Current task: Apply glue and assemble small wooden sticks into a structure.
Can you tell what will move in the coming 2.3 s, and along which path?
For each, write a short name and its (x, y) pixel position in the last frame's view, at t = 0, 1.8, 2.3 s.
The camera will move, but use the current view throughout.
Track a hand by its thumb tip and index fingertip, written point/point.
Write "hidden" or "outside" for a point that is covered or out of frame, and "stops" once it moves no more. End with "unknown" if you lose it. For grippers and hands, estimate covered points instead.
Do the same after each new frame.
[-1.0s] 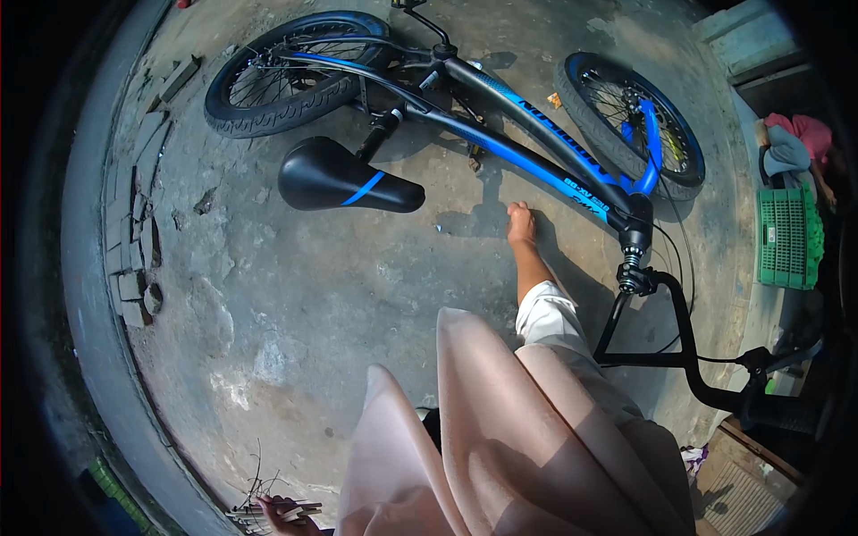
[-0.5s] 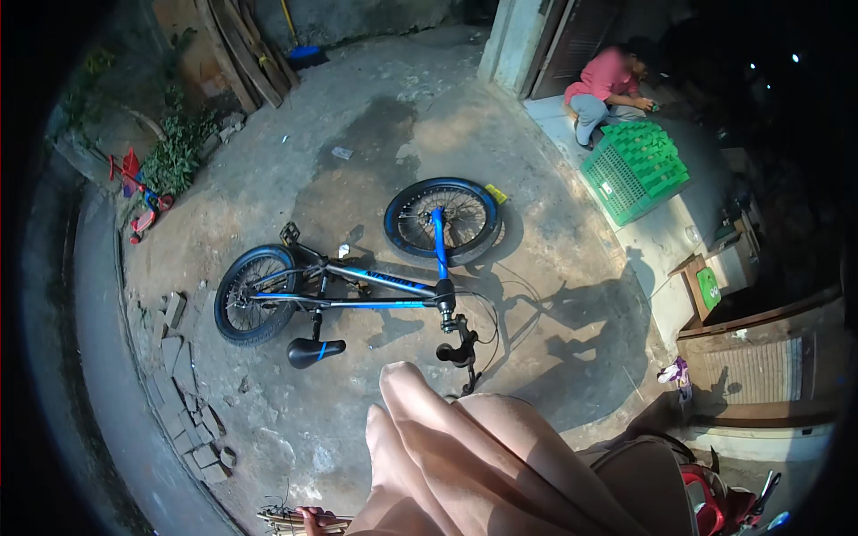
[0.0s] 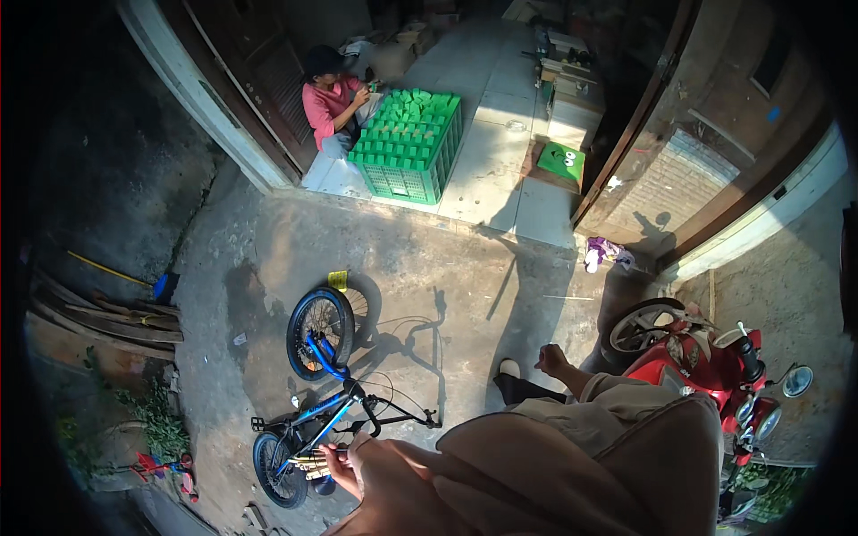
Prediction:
bundle of wooden sticks: (322, 462) (452, 33) (444, 56)
left hand: (321, 445)/(324, 443) (456, 33)/(454, 33) (443, 55)/(442, 54)
right hand: (534, 368)/(543, 361) (489, 85)/(491, 89) (462, 96)/(463, 98)

